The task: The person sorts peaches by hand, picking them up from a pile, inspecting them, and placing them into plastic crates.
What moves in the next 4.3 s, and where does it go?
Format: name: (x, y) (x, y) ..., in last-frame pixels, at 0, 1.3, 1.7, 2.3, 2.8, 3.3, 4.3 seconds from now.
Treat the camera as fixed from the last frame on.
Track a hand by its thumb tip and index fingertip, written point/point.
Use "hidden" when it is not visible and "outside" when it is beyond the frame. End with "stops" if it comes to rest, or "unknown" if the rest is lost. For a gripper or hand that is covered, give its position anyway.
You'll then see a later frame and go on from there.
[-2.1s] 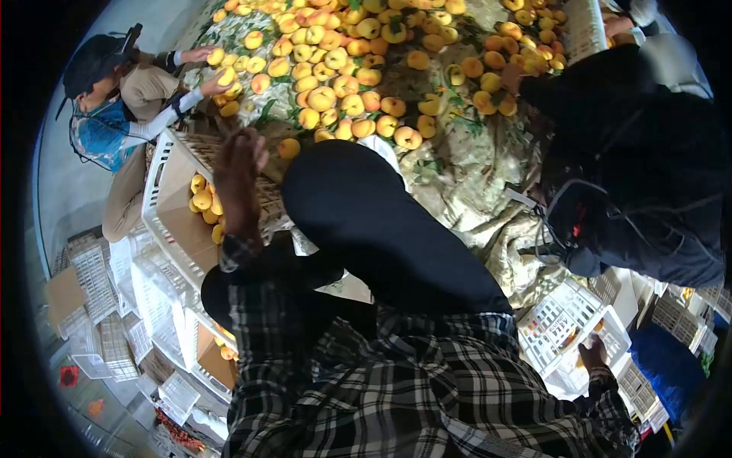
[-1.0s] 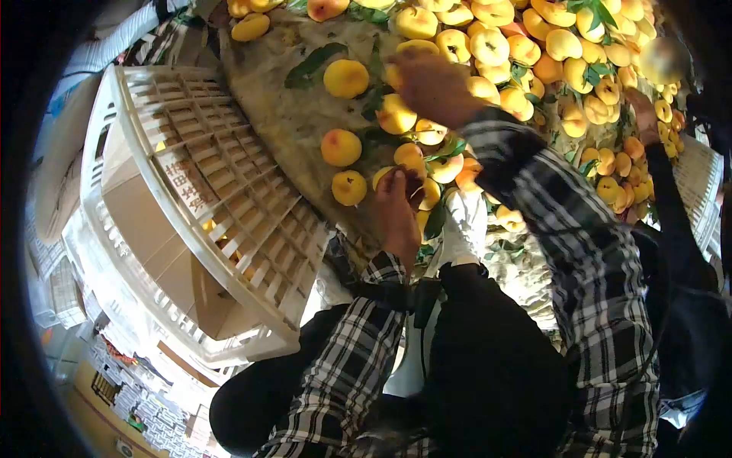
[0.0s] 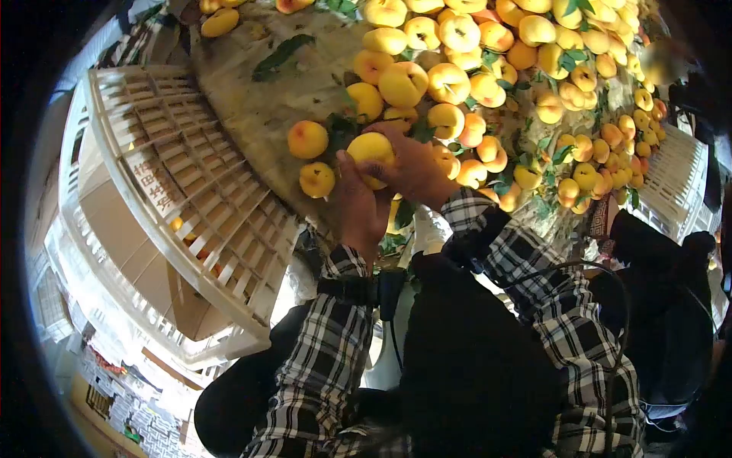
large yellow peach: (371, 155) (406, 143) (380, 139) (382, 141) (387, 141) (392, 143) (397, 163)
left hand: (338, 154)/(373, 147) (388, 141)/(415, 138) (338, 147)/(401, 135) (359, 147)/(372, 140) (373, 145)/(381, 140) (374, 150)/(386, 144) (374, 154)/(382, 137)
right hand: (362, 171)/(370, 131) (422, 119)/(394, 132) (396, 128)/(383, 122) (379, 145)/(385, 114) (393, 134)/(391, 119) (395, 142)/(398, 117) (527, 79)/(519, 45)

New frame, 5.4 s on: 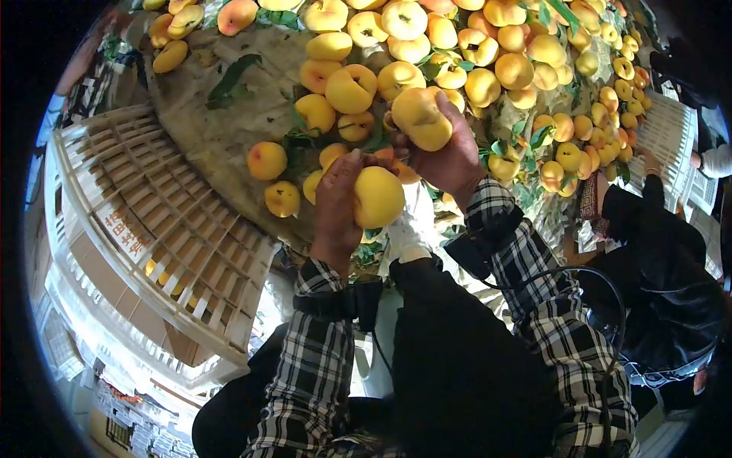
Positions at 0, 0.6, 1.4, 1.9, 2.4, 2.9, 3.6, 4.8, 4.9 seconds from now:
large yellow peach: (376, 197) (496, 275) (543, 395) hidden hidden hidden hidden hidden hidden
blemished yellow-orange peach: (421, 118) (640, 287) (549, 424) hidden hidden hidden hidden hidden hidden
flat yellow peach: (483, 87) (483, 87) (483, 87) (483, 87) (462, 78) (372, 152) (358, 148) hidden hidden
golden peach: (514, 71) (514, 71) (514, 71) (514, 71) (514, 71) (485, 105) (462, 149) hidden hidden
left hand: (353, 153)/(372, 157) (552, 228)/(525, 198) unknown
right hand: (441, 93)/(399, 101) (586, 197)/(564, 156) (538, 398)/(537, 387) (513, 354)/(524, 332) (465, 81)/(489, 79) (475, 106)/(484, 77) (485, 127)/(456, 112) (483, 151)/(487, 132) (477, 134)/(479, 114)

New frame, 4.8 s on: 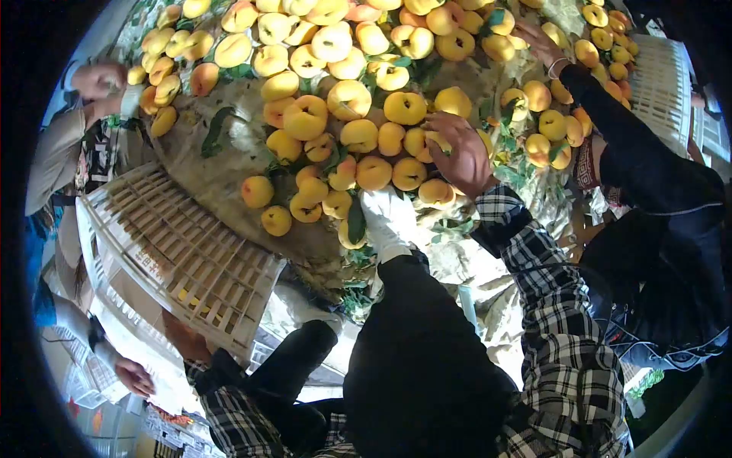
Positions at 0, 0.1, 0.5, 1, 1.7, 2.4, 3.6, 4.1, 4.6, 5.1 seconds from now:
large yellow-orange peach: (349, 100) (349, 100) (342, 103) (359, 121) (303, 171) (212, 277) hidden hidden hidden hidden
flat yellow peach: (405, 108) (405, 108) (405, 108) (405, 108) (340, 82) (238, 241) hidden hidden hidden hidden
large creased yellow peach: (305, 117) (305, 117) (305, 117) (305, 117) (305, 117) (302, 121) (319, 122) (317, 127) hidden hidden
flat yellow peach: (279, 86) (279, 86) (279, 86) (279, 86) (279, 86) (279, 86) (279, 86) (279, 86) (276, 126) (276, 174)
left hand: (188, 312)/(170, 299) (149, 314)/(139, 307) (316, 215)/(312, 198) (318, 133)/(328, 126) (280, 178)/(299, 163) (186, 299)/(197, 258) (258, 212)/(256, 206) (255, 185)/(244, 183) (252, 186)/(249, 177) (238, 171)/(256, 157)
right hand: (429, 144)/(427, 124) (416, 130)/(412, 110) (351, 103)/(322, 96) (382, 97)/(348, 123) (338, 98)/(342, 62) (291, 108)/(295, 90) (292, 172)/(266, 149) (270, 85)/(260, 72) (267, 86)/(261, 76) (266, 167)/(250, 146)

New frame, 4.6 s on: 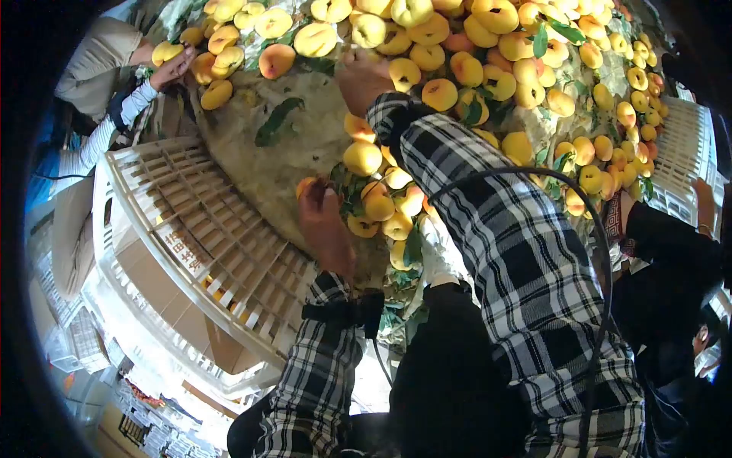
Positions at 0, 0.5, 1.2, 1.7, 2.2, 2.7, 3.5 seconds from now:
flat yellow peach: (358, 133) (353, 182) (361, 220) (367, 200) (357, 210) (356, 209) (355, 198)
round yellow peach: hidden (338, 50) (294, 45) (263, 97) (261, 149) stops
blushed yellow peach: hidden hidden hidden (326, 48) (330, 69) stops
pale yellow peach: hidden hidden outside outside outside outside (303, 21)
left hand: (327, 189)/(323, 179) (320, 171)/(339, 160) (351, 230)/(352, 198) (345, 249)/(355, 216) (346, 248)/(354, 210) (340, 246)/(348, 210) (334, 243)/(342, 206)
right hand: (352, 88)/(346, 75) (355, 174)/(341, 147) (317, 44)/(296, 32) (278, 117)/(276, 88) (331, 68)/(337, 51) (350, 19)/(353, 7) outside/(293, 10)

